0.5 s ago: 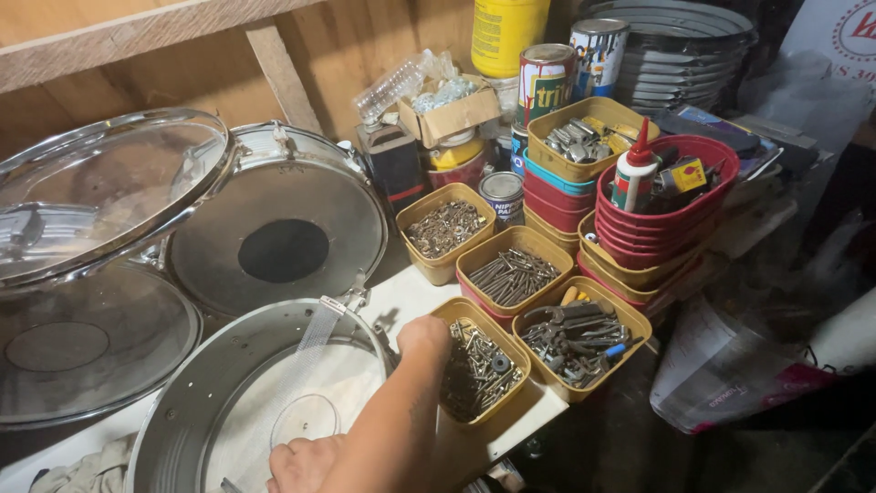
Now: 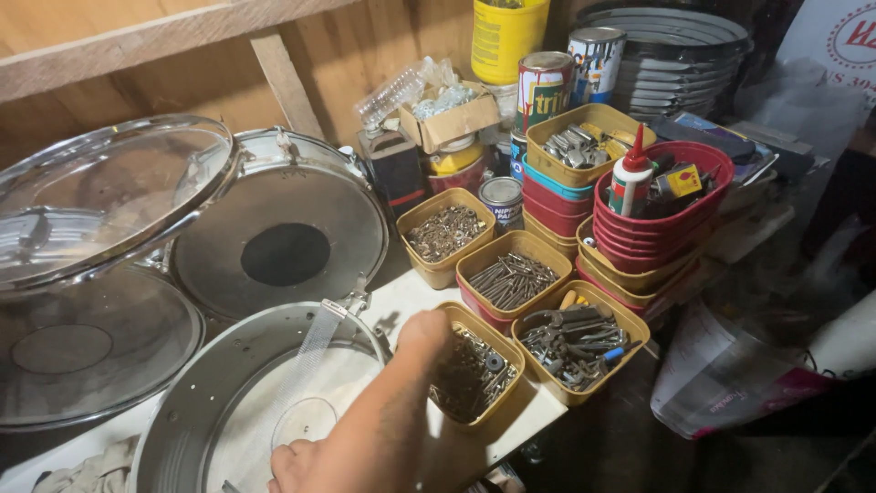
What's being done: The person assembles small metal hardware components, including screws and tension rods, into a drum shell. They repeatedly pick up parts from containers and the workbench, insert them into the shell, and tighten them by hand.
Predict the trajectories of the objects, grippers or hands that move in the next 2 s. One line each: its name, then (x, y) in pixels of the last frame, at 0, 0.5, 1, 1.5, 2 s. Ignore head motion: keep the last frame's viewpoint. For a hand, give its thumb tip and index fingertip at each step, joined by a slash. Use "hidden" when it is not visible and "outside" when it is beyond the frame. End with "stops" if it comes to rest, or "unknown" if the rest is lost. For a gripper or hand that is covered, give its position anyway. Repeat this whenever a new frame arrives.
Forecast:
small silver screw: hidden (423, 324) (269, 425) (272, 449) (273, 451)
left hand: (443, 332)/(439, 338) (422, 334)/(403, 313) (270, 431)/(250, 410) (258, 463)/(246, 455) (258, 463)/(241, 460)

